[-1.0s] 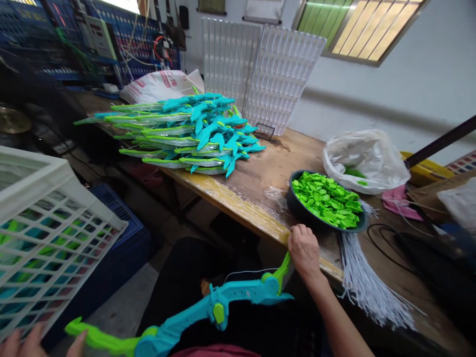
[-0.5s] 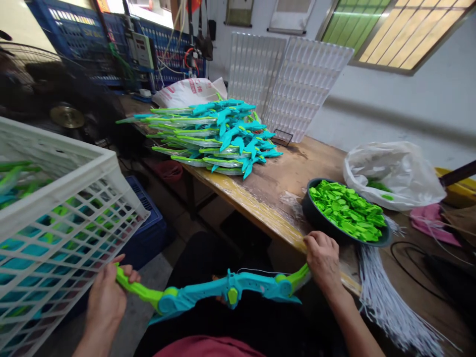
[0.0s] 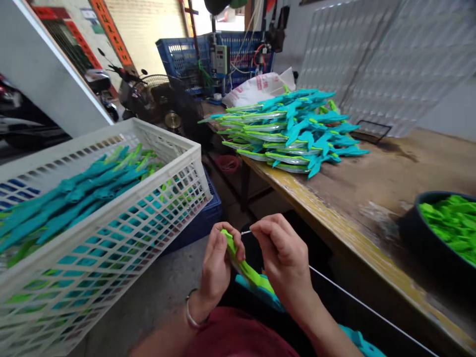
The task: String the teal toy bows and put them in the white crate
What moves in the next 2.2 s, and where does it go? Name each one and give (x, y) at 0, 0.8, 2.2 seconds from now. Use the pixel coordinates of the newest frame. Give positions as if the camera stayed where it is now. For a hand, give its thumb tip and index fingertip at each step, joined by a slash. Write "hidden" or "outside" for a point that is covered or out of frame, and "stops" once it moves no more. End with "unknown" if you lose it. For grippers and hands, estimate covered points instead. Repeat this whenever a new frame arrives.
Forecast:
teal and green toy bow: (350, 339) (341, 342) (338, 326)
white bow string: (357, 301) (239, 254) (338, 298)
left hand: (223, 230)/(233, 233) (219, 251)/(231, 256) (239, 240)/(246, 238)
right hand: (257, 229)/(252, 235) (245, 251)/(242, 265) (257, 242)/(249, 250)

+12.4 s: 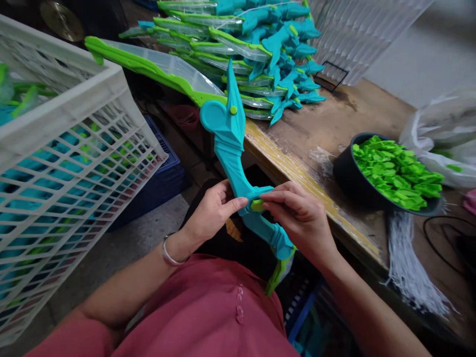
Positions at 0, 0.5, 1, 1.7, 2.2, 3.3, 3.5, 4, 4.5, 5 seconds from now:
teal and green toy bow: (251, 203) (257, 206) (255, 209) (246, 209) (242, 224) (237, 235) (235, 235) (237, 233) (240, 243) (238, 253)
small green plastic cap: (257, 205) (262, 208) (262, 215) (242, 213) hidden hidden hidden hidden hidden hidden
small green plastic cap: hidden hidden hidden hidden hidden (247, 225) (246, 229) (240, 240) (245, 247) (245, 250)
left hand: (252, 198)/(250, 188) (257, 201)/(254, 190) (264, 220)/(253, 199) (244, 197)/(242, 194) (242, 214)/(244, 210) (242, 225)/(244, 223) (239, 225)/(241, 219) (242, 224)/(245, 219) (238, 244)/(252, 225) (232, 262)/(248, 244)
right hand: (264, 202)/(258, 201) (269, 202)/(267, 197) (262, 215)/(264, 200) (374, 162)/(366, 161) unknown

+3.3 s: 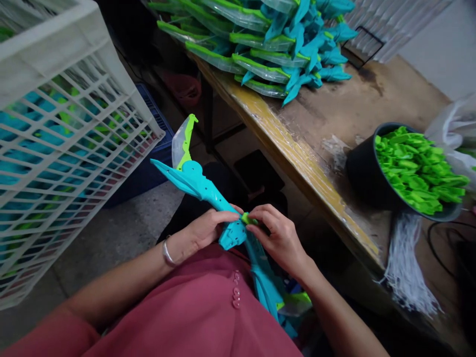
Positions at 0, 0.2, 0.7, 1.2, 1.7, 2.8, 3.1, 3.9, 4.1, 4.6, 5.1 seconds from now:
teal and green toy bow: (235, 228) (233, 228) (235, 227) (238, 238) (234, 248) (252, 252) (244, 216) (217, 171) (213, 187) (239, 223) (248, 242)
small green plastic cap: (246, 218) (245, 224) (238, 235) (242, 242) (242, 245) hidden hidden hidden (217, 186) (241, 223) (250, 244)
white bow string: hidden hidden hidden hidden hidden hidden hidden hidden (405, 246) (234, 227) (241, 221)
left hand: (241, 218)/(243, 214) (238, 217)/(241, 210) (241, 218)/(244, 211) (235, 239)/(252, 219) (228, 258)/(246, 238) (247, 245)/(250, 237) (244, 209)/(241, 210) (214, 147)/(215, 155) (219, 166)/(221, 161) (244, 210)/(245, 209) (255, 236)/(251, 236)
right hand: (249, 224)/(248, 219) (250, 229)/(245, 225) (250, 242)/(240, 238) (232, 271)/(244, 250) (231, 266)/(241, 252) (232, 259)/(251, 248) (295, 226)/(302, 230) (396, 236)/(408, 245) (400, 237)/(407, 243) (240, 239)/(244, 249) (243, 178)/(232, 185)

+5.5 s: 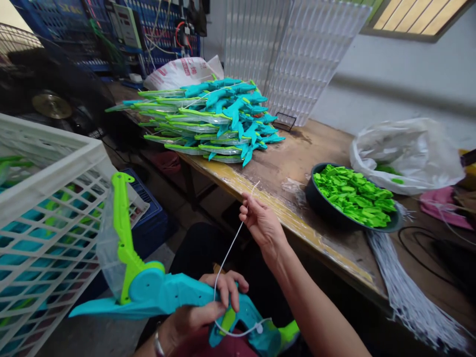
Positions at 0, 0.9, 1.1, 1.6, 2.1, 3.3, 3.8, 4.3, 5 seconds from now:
teal and green toy bow: (227, 315) (181, 267) (182, 270) (186, 270) (186, 269) (195, 277) (202, 295) (232, 302) (146, 305)
small green plastic cap: (228, 319) (182, 272) (182, 274) (187, 274) (186, 273) (193, 285) (200, 302) hidden hidden
white bow string: (225, 260) (279, 281) (290, 285) (274, 254) (274, 254) hidden hidden hidden (156, 299)
left hand: (233, 308)/(227, 311) (174, 255)/(177, 243) (174, 259)/(176, 247) (180, 259)/(179, 248) (179, 259)/(179, 248) (119, 275)/(143, 240) (62, 231)/(92, 228) (126, 244)/(153, 249) (122, 302)/(162, 297)

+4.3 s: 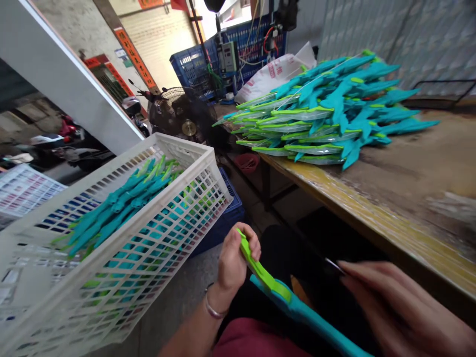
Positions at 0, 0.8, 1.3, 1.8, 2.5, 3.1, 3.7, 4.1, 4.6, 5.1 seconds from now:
teal and green toy bow: (346, 342) (254, 287) outside outside outside outside outside outside outside outside
white bow string: hidden (264, 287) (326, 321) outside outside outside outside outside outside outside
left hand: (236, 229)/(250, 239) (241, 276)/(262, 287) (238, 276)/(261, 286) (259, 259)/(282, 270) (286, 274)/(294, 281) (285, 276)/(291, 288) (285, 275)/(281, 285) (284, 270)/(283, 278) (283, 269)/(282, 280) (280, 269)/(281, 280)

